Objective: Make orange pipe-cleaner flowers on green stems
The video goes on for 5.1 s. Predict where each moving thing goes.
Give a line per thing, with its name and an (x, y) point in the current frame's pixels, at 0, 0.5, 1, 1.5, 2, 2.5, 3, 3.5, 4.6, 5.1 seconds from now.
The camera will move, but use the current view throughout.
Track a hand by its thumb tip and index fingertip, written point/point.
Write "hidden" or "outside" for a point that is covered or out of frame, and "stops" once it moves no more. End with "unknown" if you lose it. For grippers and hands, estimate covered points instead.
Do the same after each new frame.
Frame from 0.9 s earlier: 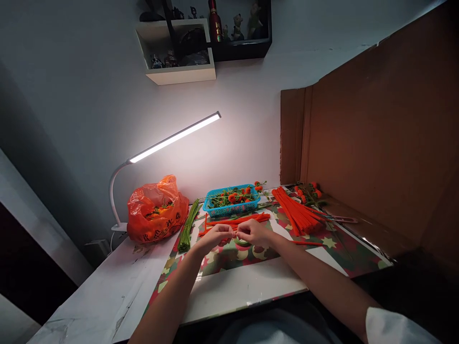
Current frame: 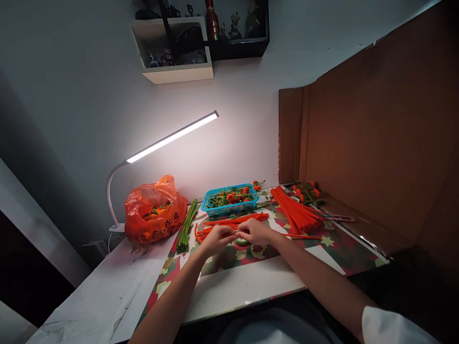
left hand: (237, 235)/(236, 241) (233, 232)/(239, 231) (235, 231)/(238, 233) (235, 233)/(234, 235) (235, 231)/(235, 232) (234, 234)/(231, 240) (234, 232)/(237, 232) (237, 234)/(237, 237) (234, 232)/(235, 236) (233, 229)/(234, 231)
right hand: (239, 234)/(246, 237) (241, 230)/(248, 233) (239, 230)/(245, 234) (239, 229)/(244, 234) (238, 229)/(244, 233) (237, 234)/(239, 239) (240, 223)/(244, 238) (238, 235)/(245, 243) (239, 234)/(240, 237) (240, 228)/(239, 230)

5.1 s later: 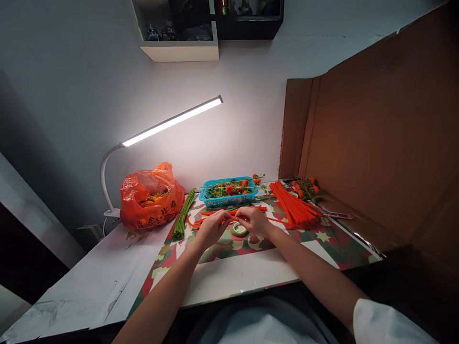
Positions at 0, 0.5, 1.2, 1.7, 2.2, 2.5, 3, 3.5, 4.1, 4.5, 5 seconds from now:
long orange pipe cleaner: (233, 218) (233, 219) (232, 219) (232, 223) (230, 207) (234, 200) (243, 206) (242, 209) (244, 204) (263, 198) (268, 196)
left hand: (230, 220)/(231, 222) (234, 220)/(230, 227) (229, 223)/(230, 226) (226, 228)/(229, 231) (206, 206)/(206, 207) (194, 201)/(193, 202) (196, 204)/(196, 209) (197, 205)/(198, 210) (196, 204)/(196, 209) (202, 211)/(199, 218) (206, 213)/(204, 216)
right hand: (237, 219)/(236, 222) (237, 219)/(236, 223) (237, 219)/(235, 222) (237, 223)/(235, 227) (244, 210)/(239, 212) (260, 197)/(258, 201) (280, 207)/(290, 196) (285, 202)/(285, 196) (260, 199)/(256, 202) (279, 197)/(275, 197) (274, 191)/(267, 185)

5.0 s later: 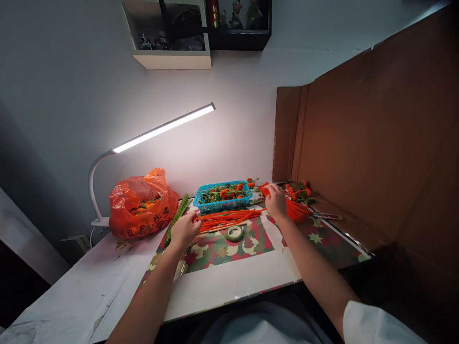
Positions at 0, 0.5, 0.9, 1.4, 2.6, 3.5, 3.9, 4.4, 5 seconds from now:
long orange pipe cleaner: (262, 200) (267, 227) (267, 225) (268, 226) (269, 229) (272, 216) (267, 210) (268, 210) (272, 210)
thin wooden stick: hidden hidden hidden hidden (216, 203) (239, 234) (233, 234) (231, 233) (231, 220)
left hand: (200, 219)/(198, 222) (209, 227)/(211, 221) (212, 229)/(214, 225) (214, 228)/(212, 231) (211, 213)/(206, 221) (224, 230)/(220, 231) (229, 236)/(225, 236) (227, 236)/(222, 236) (227, 229)/(223, 236)
right hand: (268, 195)/(261, 189) (227, 226)/(227, 229) (236, 209)/(235, 214) (238, 209)/(233, 210) (230, 226)/(233, 232) (235, 217)/(235, 219) (232, 221)/(231, 224) (227, 228)/(229, 232) (228, 226)/(228, 230)

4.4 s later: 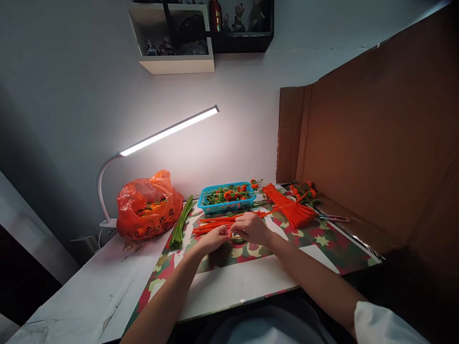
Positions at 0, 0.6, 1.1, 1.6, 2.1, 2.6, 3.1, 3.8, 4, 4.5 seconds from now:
long orange pipe cleaner: (273, 211) (276, 211) (281, 219) (285, 234) (292, 232) (298, 229) (315, 234) (312, 240) (309, 245) (312, 245)
thin wooden stick: (235, 234) (235, 221) (232, 211) (239, 214) (243, 216) (250, 244) (240, 231) (235, 206) (235, 206) (249, 239)
left hand: (231, 237)/(226, 237) (232, 230)/(228, 237) (226, 221)/(225, 230) (232, 224)/(229, 233) (233, 226)/(228, 236) (237, 244)/(234, 257) (235, 234)/(230, 246) (230, 216)/(229, 226) (227, 218)/(227, 226) (233, 241)/(230, 253)
right hand: (232, 229)/(233, 233) (232, 228)/(232, 231) (234, 223)/(235, 225) (230, 225)/(233, 229) (235, 230)/(238, 234) (237, 244)/(237, 245) (232, 231)/(234, 232) (232, 219)/(230, 221) (232, 219)/(231, 221) (236, 241)/(236, 240)

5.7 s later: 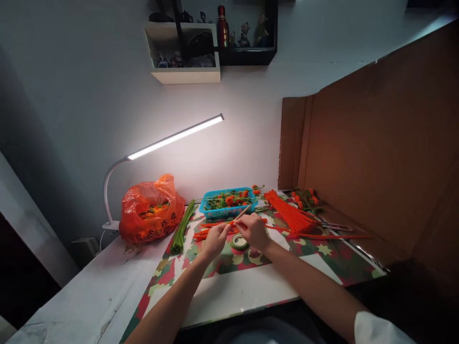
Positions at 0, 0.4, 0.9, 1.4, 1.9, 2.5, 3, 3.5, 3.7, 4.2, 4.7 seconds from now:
thin wooden stick: (239, 217) (242, 216) (251, 247) (242, 235) (241, 219) (239, 215) (250, 240) (240, 234) (240, 233) (240, 227) (237, 217)
left hand: (232, 225)/(232, 235) (231, 227)/(230, 237) (239, 249)/(236, 257) (236, 239)/(232, 248) (234, 226)/(233, 236) (231, 224)/(230, 233) (234, 243)/(232, 254) (234, 243)/(229, 252) (234, 240)/(230, 250) (232, 235)/(232, 245) (229, 225)/(226, 235)
right hand: (236, 223)/(235, 227) (236, 228)/(237, 231) (243, 246)/(245, 243) (238, 229)/(241, 232) (238, 224)/(238, 227) (236, 224)/(234, 225) (239, 242)/(242, 240) (237, 238)/(241, 237) (236, 232)/(240, 233) (237, 224)/(240, 229) (236, 225)/(234, 228)

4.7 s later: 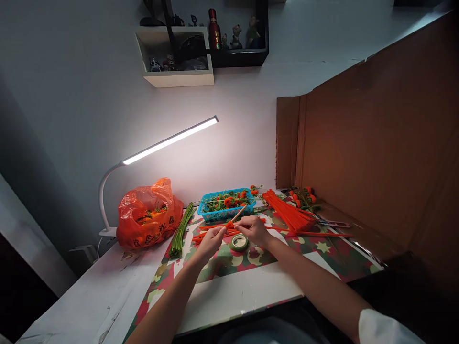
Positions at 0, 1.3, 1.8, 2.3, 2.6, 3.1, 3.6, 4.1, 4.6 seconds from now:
long orange pipe cleaner: (291, 232) (289, 229) (288, 228) (288, 234) (288, 235) (284, 226) (282, 232) stops
thin wooden stick: (235, 218) (240, 237) (239, 218) (243, 229) (247, 250) (237, 227) (244, 235) (238, 233) (235, 215)
left hand: (228, 226)/(225, 237) (233, 240)/(228, 252) (230, 225)/(226, 238) (231, 233)/(225, 245) (237, 248)/(230, 260) (232, 228)/(228, 240) (229, 237)/(224, 250) (232, 237)/(227, 247) (227, 224)/(226, 235)
right hand: (234, 226)/(233, 229) (237, 235)/(245, 235) (236, 223)/(240, 228) unknown

